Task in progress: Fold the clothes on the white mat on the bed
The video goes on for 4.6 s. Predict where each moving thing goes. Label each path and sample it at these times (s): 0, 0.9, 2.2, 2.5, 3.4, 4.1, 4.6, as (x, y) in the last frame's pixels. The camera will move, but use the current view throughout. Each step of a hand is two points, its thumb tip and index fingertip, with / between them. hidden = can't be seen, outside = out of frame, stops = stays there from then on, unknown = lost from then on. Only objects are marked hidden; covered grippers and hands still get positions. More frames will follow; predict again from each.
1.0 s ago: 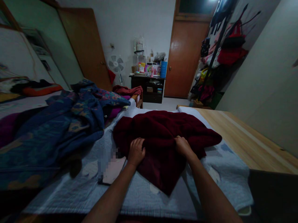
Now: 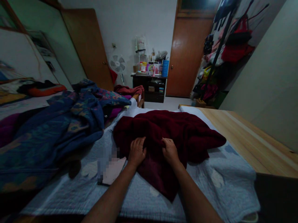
left hand: (144, 148)/(146, 138) (145, 139)/(147, 138) (153, 143)/(154, 142) (147, 140)/(148, 138) (147, 139)/(146, 133) (149, 139)/(148, 134) (148, 140)/(148, 134)
right hand: (164, 147)/(160, 140) (169, 140)/(169, 136) (167, 146)/(164, 139) (169, 144)/(166, 139) (169, 141)/(167, 131) (173, 137)/(171, 133) (172, 141)/(167, 134)

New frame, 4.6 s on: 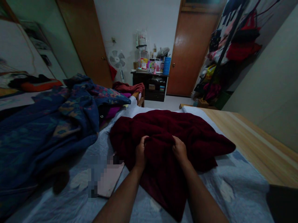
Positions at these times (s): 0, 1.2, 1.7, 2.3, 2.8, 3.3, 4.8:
right hand: (175, 145)/(170, 137) (169, 129)/(170, 122) (172, 124)/(171, 123) (169, 126)/(169, 124) (176, 119)/(178, 118) (182, 122)/(187, 120) (188, 120)/(189, 119)

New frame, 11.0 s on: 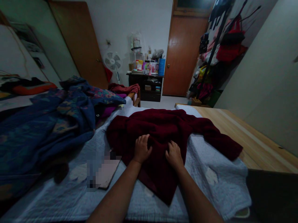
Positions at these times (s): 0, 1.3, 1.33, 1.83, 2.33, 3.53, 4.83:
left hand: (150, 145)/(150, 135) (138, 157)/(146, 151) (138, 160)/(147, 153) (132, 135)/(121, 122) (130, 130)/(132, 128) (128, 127)/(124, 124) unknown

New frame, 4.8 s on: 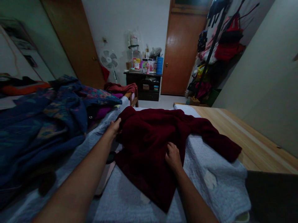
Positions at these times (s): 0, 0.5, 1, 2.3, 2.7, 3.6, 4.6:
right hand: (166, 151)/(164, 145) (167, 151)/(164, 145) (167, 151)/(164, 145) (167, 151)/(164, 146) (167, 151)/(164, 146) (167, 152)/(164, 146) (167, 176)/(165, 162)

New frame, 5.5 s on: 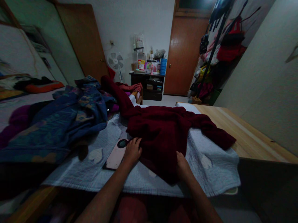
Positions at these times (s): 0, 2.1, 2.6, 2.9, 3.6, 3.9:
left hand: (140, 147)/(142, 138) (135, 129)/(136, 122) (136, 123)/(136, 121) (131, 142)/(133, 139) (138, 141)/(138, 132) (130, 140)/(131, 133)
right hand: (174, 162)/(168, 156) (174, 162)/(170, 160) (176, 160)/(171, 156) (179, 156)/(174, 153) (178, 156)/(175, 152) (196, 151)/(191, 146)

